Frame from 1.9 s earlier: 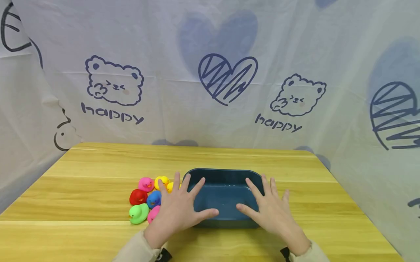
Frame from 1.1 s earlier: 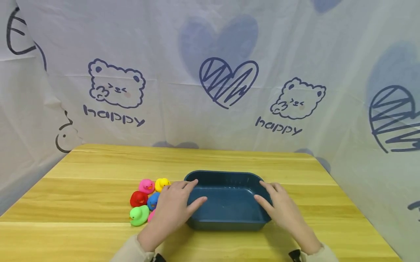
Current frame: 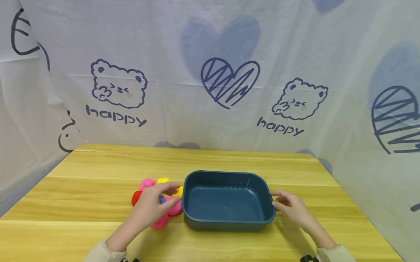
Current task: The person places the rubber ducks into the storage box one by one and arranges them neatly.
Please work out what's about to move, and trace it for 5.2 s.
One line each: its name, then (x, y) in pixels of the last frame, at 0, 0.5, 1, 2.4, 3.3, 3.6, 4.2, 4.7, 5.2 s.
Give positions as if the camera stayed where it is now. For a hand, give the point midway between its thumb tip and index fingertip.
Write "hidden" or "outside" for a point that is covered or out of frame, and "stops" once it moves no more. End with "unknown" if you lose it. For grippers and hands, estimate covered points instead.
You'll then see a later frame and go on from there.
pink rubber duck: (159, 222) (159, 222) (159, 222) (157, 219) (159, 213) (164, 204) (171, 196) (187, 192) (204, 184)
left hand: (182, 190) (169, 195) (161, 203) (161, 212) (163, 206) (166, 199) (176, 193) (190, 187) (205, 179)

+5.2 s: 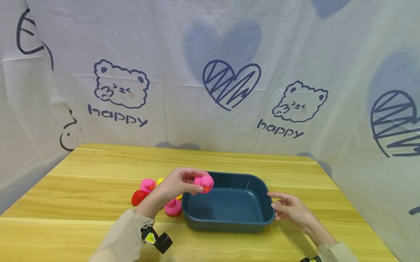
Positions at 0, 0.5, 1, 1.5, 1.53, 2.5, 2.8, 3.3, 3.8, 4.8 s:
pink rubber duck: (205, 183) (220, 178) (234, 171) (243, 172) (244, 173) (251, 182) (251, 182) (252, 186) (252, 189) (251, 194)
left hand: (206, 179) (219, 173) (231, 167) (239, 168) (240, 168) (246, 177) (245, 177) (246, 181) (245, 183) (242, 189)

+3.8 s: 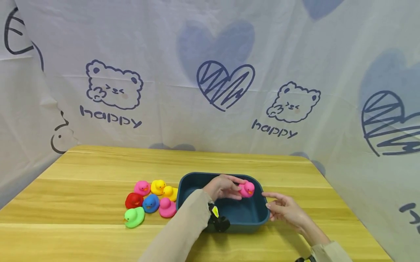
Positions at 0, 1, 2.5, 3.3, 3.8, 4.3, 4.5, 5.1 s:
left hand: (240, 183) (237, 189) (241, 172) (235, 180) (227, 186) (212, 190) (205, 190) (179, 188)

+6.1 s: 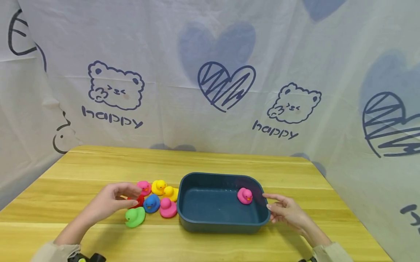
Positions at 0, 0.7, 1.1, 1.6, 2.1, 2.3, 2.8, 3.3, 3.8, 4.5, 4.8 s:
green rubber duck: (135, 217) (135, 217) (135, 217) (134, 220) (138, 217) (143, 214) (155, 206) (167, 193) (185, 183) (207, 179) (213, 174)
left hand: (144, 193) (134, 204) (133, 209) (137, 214) (141, 212) (145, 209) (156, 203) (172, 191) (189, 183) (208, 179) (215, 174)

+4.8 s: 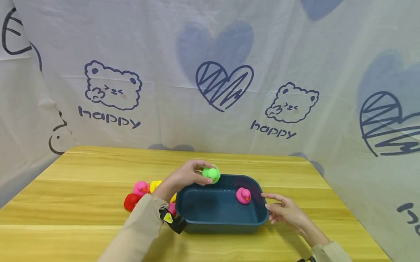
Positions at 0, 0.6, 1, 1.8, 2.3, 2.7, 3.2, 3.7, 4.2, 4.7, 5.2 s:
green rubber duck: (211, 174) (226, 168) (231, 172) (234, 179) (233, 183) (232, 188) (232, 192) (230, 195) stops
left hand: (213, 174) (226, 165) (229, 169) (232, 175) (230, 179) (229, 181) (228, 185) (227, 188) (227, 186) (226, 182) (224, 175)

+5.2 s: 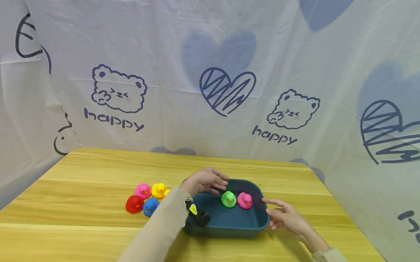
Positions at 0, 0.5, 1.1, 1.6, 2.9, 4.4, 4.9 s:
left hand: (225, 178) (222, 173) (214, 172) (201, 173) (171, 190) (169, 201) (170, 195)

